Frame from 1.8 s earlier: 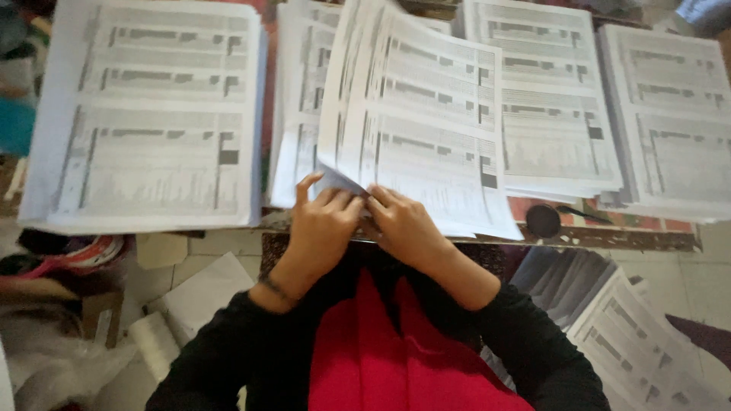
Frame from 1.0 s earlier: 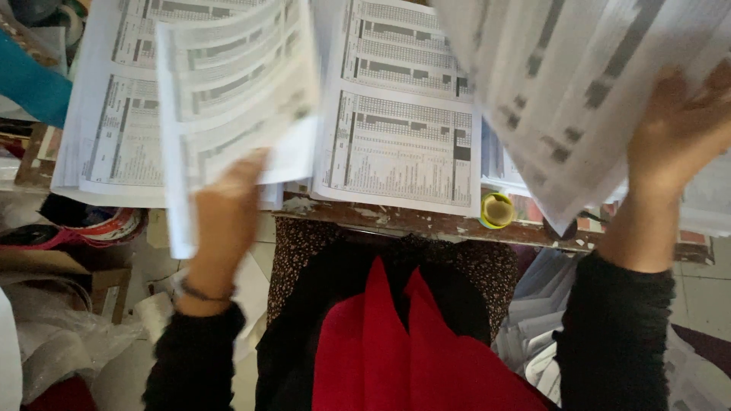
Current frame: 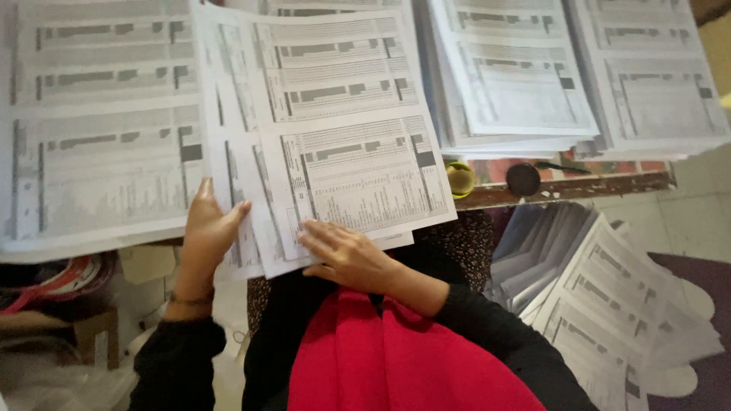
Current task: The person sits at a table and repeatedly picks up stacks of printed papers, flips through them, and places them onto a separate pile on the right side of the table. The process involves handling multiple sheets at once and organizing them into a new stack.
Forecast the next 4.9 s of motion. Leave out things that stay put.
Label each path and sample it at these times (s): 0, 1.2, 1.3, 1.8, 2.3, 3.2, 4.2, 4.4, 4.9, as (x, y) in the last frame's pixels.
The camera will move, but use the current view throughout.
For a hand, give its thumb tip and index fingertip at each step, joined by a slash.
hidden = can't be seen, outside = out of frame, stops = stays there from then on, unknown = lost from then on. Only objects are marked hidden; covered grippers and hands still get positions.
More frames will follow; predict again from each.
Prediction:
set of printed sheets: (337, 137) (363, 138) (346, 119) (388, 57) (371, 39) (431, 140) (632, 333) (639, 312) (639, 312)
left hand: (252, 202)/(225, 184) (289, 206)/(283, 183) (281, 205)/(272, 176) (277, 80)/(253, 46) (260, 103)/(236, 83) (357, 147)/(339, 126) (467, 180)/(470, 177) (434, 168)/(442, 159) (452, 220)/(461, 189)
right hand: (310, 263)/(304, 234) (436, 222)/(438, 201) (439, 223)/(442, 197) (481, 117)/(490, 87) (450, 127)/(454, 96) (533, 209)/(527, 185) (576, 387)/(593, 400) (555, 372)/(542, 374) (471, 210)/(470, 188)

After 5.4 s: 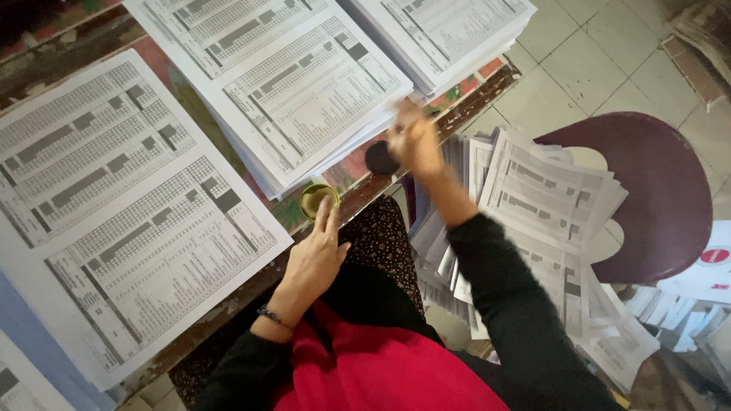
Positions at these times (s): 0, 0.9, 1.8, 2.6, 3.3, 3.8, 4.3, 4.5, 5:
set of printed sheets: (451, 29) (357, 50) (90, 262) (107, 274) (120, 283) (140, 270) (126, 283) stops
left hand: (346, 245)/(335, 206) (291, 180)/(293, 176) (143, 347)/(134, 350) outside outside (97, 406)/(81, 403) (105, 398)/(85, 394) (107, 394)/(88, 391) (108, 399)/(87, 400)
right hand: (388, 146)/(383, 125) (331, 155)/(322, 117) (194, 321)/(185, 317) unknown

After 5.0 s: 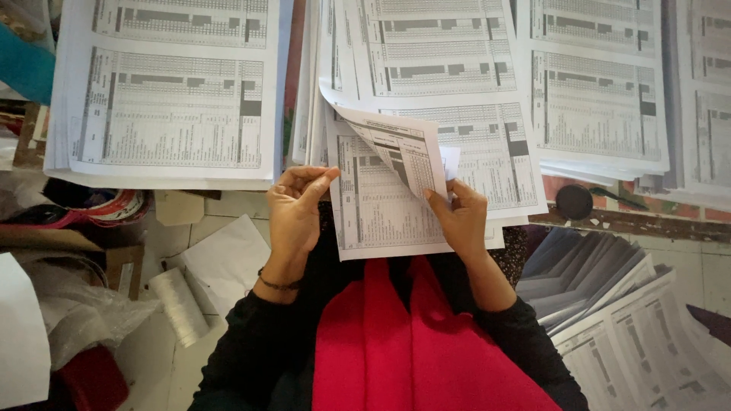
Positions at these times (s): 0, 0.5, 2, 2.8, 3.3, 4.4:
set of printed sheets: (434, 120) (440, 145) (592, 27) (449, 78) outside (649, 384)
left hand: (329, 182)/(321, 171) (326, 190)/(344, 204) (402, 5)/(378, 16) (275, 107)/(302, 82) unknown
right hand: (425, 187)/(429, 190) (382, 267)/(385, 267) (632, 101)/(636, 95) (514, 163)/(507, 160) (621, 293)/(600, 252) outside

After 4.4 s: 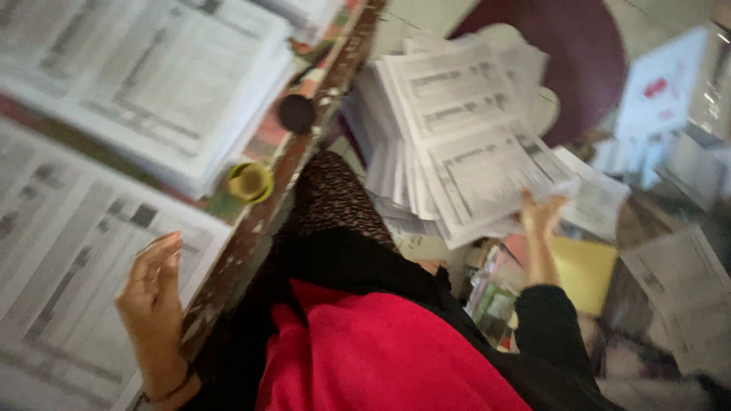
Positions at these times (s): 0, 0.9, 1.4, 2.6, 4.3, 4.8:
set of printed sheets: (474, 135) (444, 130) stops
set of printed sheets: hidden outside outside (9, 283) outside (95, 332)
left hand: (175, 256)/(183, 244) (271, 227)/(247, 198) (222, 176)/(181, 144) (129, 404)/(126, 394) (193, 363)/(162, 360) outside
right hand: (525, 188)/(554, 191) (271, 127)/(250, 116) outside (133, 363)/(113, 351) (89, 384)/(81, 383) (214, 380)/(175, 357)

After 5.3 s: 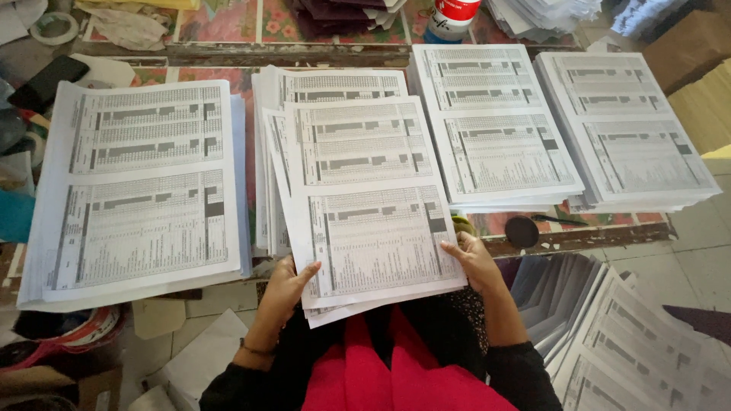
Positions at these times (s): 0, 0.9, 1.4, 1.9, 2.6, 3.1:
set of printed sheets: (368, 200) (395, 134) (380, 126) (382, 180) (642, 311) (645, 383)
left hand: (323, 260)/(322, 265) (304, 144)/(293, 152) (319, 147)/(310, 129) unknown
right hand: (437, 242)/(441, 241) (470, 166)/(475, 151) (454, 164)/(459, 151) (468, 210)/(458, 205) (619, 370)/(595, 363) outside

